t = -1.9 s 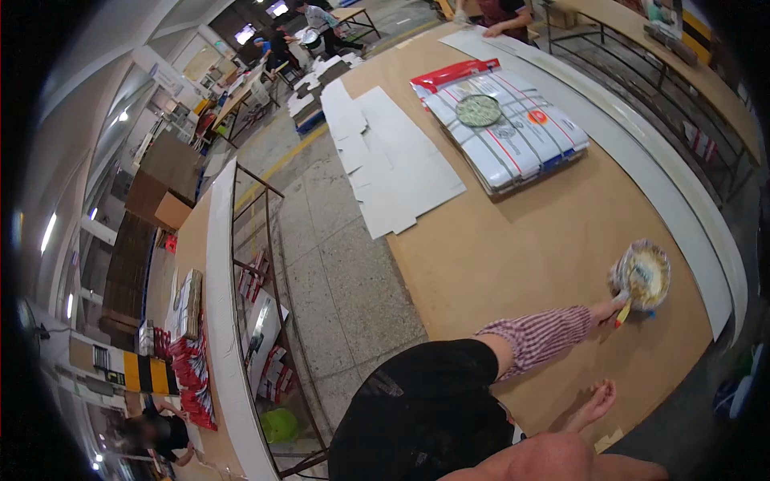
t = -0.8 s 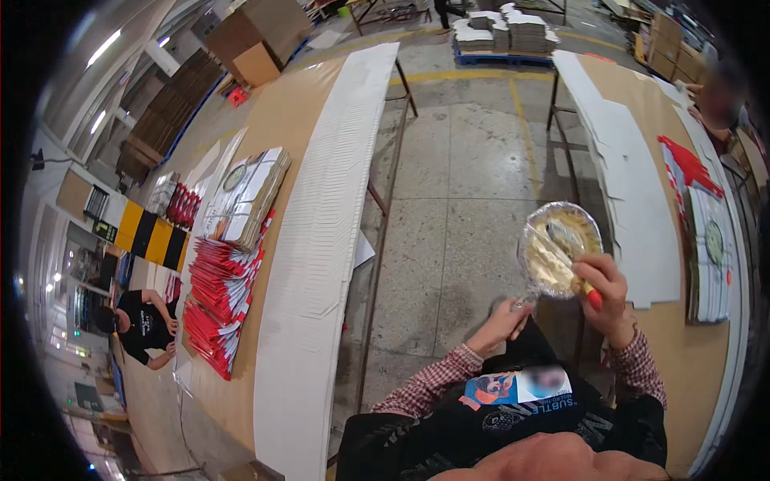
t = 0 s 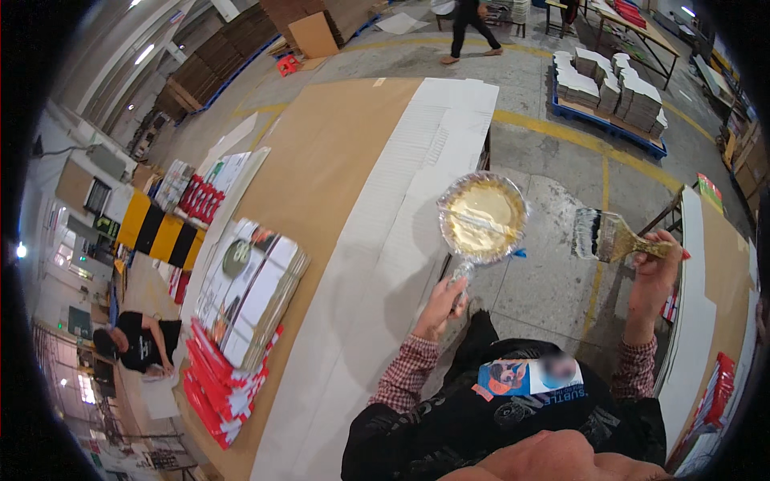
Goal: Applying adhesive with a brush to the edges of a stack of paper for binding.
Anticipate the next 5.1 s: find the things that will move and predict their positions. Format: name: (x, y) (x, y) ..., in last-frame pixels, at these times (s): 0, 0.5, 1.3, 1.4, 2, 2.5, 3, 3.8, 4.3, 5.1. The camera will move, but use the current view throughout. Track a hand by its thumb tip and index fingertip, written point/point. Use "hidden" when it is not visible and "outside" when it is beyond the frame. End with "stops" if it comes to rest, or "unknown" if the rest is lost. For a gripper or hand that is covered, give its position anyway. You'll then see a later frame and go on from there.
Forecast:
plastic-lined glue pan with handle: (482, 219) (456, 104) (445, 96) stops
wide brush with red-tipped handle: (623, 239) (525, 96) (445, 86) (446, 83) (449, 79) (443, 81) (508, 84) (506, 129) (506, 135) (508, 124)
left hand: (462, 279)/(467, 284) (446, 133)/(450, 142) (424, 123)/(431, 132) (414, 135)/(422, 141) (492, 164)/(473, 144) (478, 157)/(473, 145) (480, 159)/(473, 146) (472, 149)/(472, 139) stops
right hand: (678, 251)/(660, 233) (551, 80)/(543, 83) (441, 80)/(445, 82) (442, 75)/(445, 77) (447, 62)/(450, 69) (436, 72)/(440, 73) (530, 65)/(521, 71) (513, 124)/(513, 129) (511, 128)/(512, 134) (514, 118)/(515, 124)

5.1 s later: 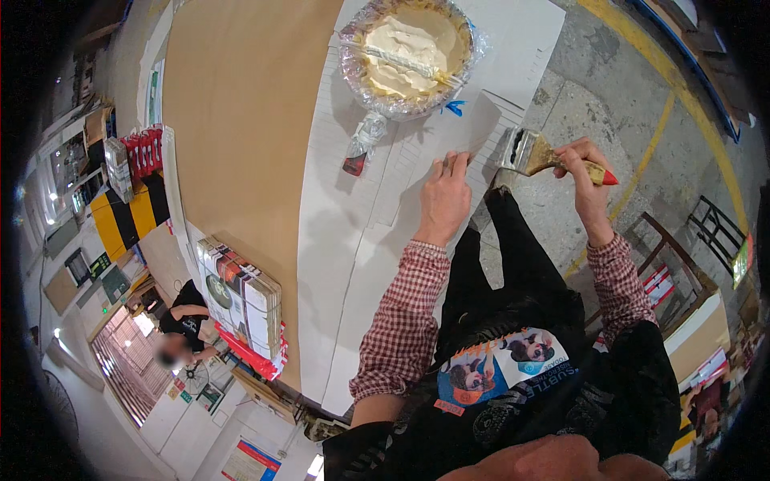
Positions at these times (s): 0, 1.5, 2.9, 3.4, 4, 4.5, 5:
wide brush with red-tipped handle: (550, 159) (559, 152) (561, 177) (544, 173) (540, 191) (520, 210) (512, 241)
right hand: (570, 153)/(565, 164) (576, 138)/(574, 148) (588, 169)/(581, 178) (565, 168)/(559, 176) (558, 191)/(552, 198) (537, 211)/(534, 218) (526, 244)/(525, 249)

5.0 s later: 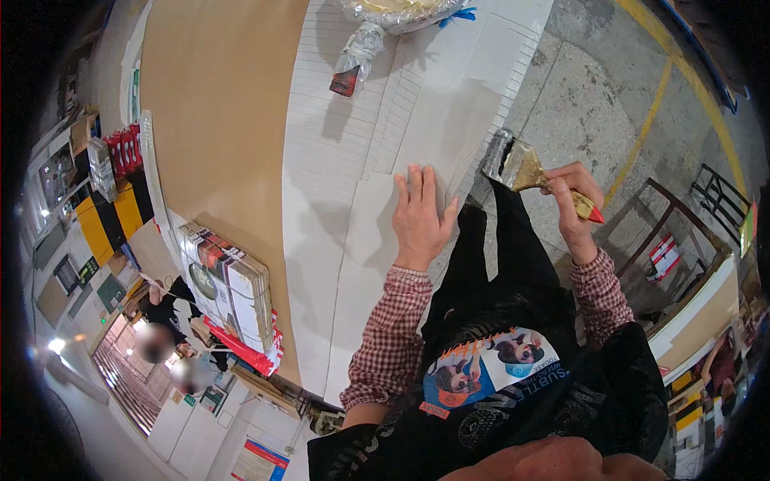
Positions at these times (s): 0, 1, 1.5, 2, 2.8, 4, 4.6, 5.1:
wide brush with red-tipped handle: (539, 178) (525, 177) (523, 213) (525, 216) (503, 232) (494, 244) (496, 246) (482, 256)
left hand: (454, 200)/(430, 169) (426, 234)/(410, 201) (436, 229)/(416, 198) (430, 251)/(392, 222) (431, 246)/(399, 215) (419, 262)/(393, 231) (411, 282)/(381, 256) (413, 279)/(385, 253)
right hand: (557, 180)/(555, 187) (540, 185)/(540, 189) (533, 220)/(532, 224) (538, 222)/(535, 227) (514, 237)/(514, 240) (505, 243)/(505, 246) (507, 256)/(506, 257) (494, 265)/(496, 266)

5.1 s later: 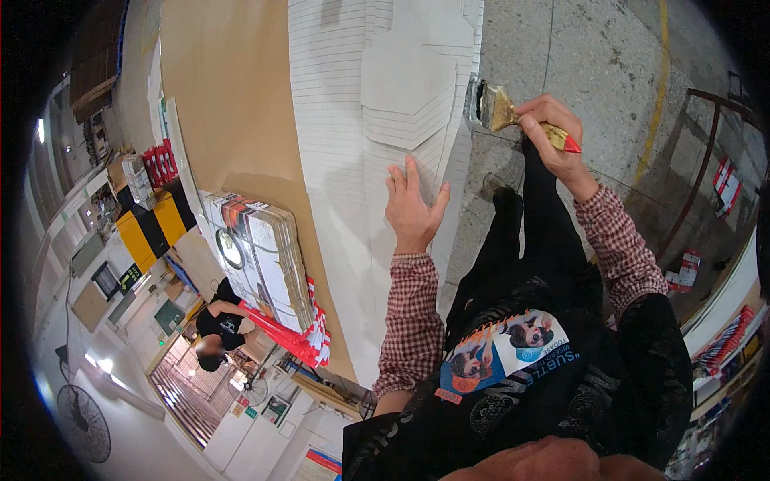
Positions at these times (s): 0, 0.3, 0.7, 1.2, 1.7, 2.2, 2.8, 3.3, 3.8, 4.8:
wide brush with red-tipped handle: (514, 114) (541, 150) (518, 135) (507, 160) (521, 190) (509, 191) (515, 227) (496, 231) (511, 255) (487, 273)
left hand: (446, 186)/(409, 158) (463, 195)/(409, 178) (440, 212)/(403, 183) (444, 210)/(408, 180) (449, 229)/(403, 205) (439, 231)/(407, 202) (449, 246)/(404, 230) (435, 255)/(406, 228) (454, 255)/(411, 245) (442, 269)/(410, 250)
right hand: (531, 121)/(534, 126) (555, 154)/(556, 162) (530, 144)/(532, 148) (521, 167)/(524, 169) (532, 194)/(534, 197) (516, 198)/(519, 200) (525, 231)/(526, 234) (502, 234)/(506, 234) (519, 259)/(521, 260) (493, 275)/(495, 276)

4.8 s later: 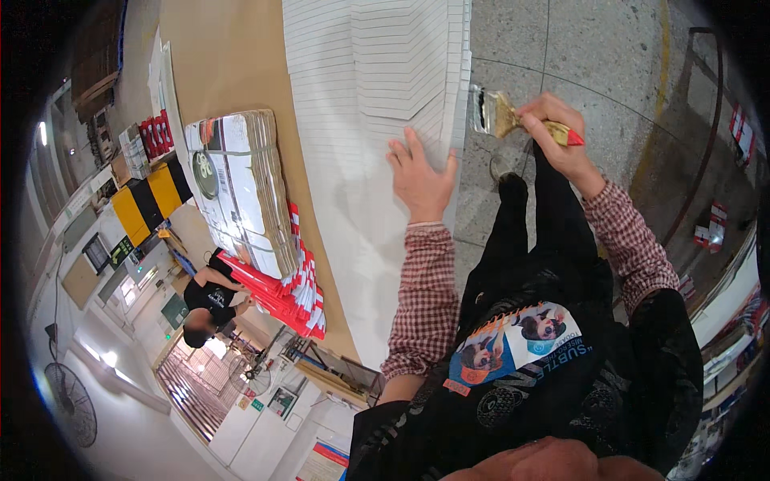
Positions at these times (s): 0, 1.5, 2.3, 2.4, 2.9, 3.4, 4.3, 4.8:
wide brush with red-tipped handle: (519, 119) (523, 178) (497, 190) (507, 205) (495, 198) (485, 216) (483, 229) (484, 259)
left hand: (454, 155)/(411, 131) (453, 212)/(404, 195) (444, 214)/(409, 190) (453, 214)/(413, 193) (435, 241)/(405, 213) (439, 238)/(409, 213) (429, 264)/(403, 239) (444, 258)/(410, 239)
right hand: (527, 118)/(530, 124) (534, 180)/(536, 185) (505, 191)/(508, 191) (513, 206)/(517, 209) (503, 204)/(507, 205) (493, 220)/(496, 220) (489, 234)/(493, 233) (491, 263)/(493, 262)

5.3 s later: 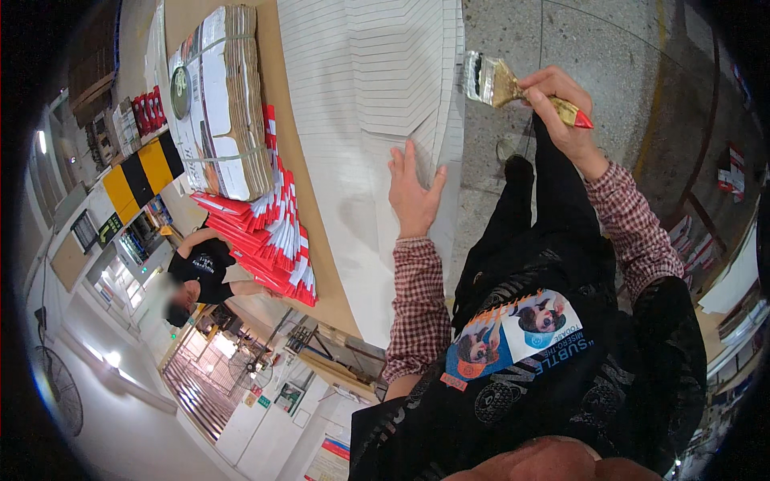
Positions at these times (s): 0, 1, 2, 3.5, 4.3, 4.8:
wide brush with red-tipped handle: (520, 89) (522, 139) (510, 171) (515, 208) (491, 212) (523, 234)
left hand: (445, 170)/(403, 142) (456, 182)/(411, 169) (455, 192)/(415, 170) (454, 222)/(408, 215) (438, 236)/(407, 214) (457, 236)/(409, 229)
right hand: (532, 92)/(533, 99) (533, 143)/(536, 149) (518, 174)/(521, 175) (523, 212)/(526, 213) (497, 219)/(500, 219) (547, 237)/(544, 220)

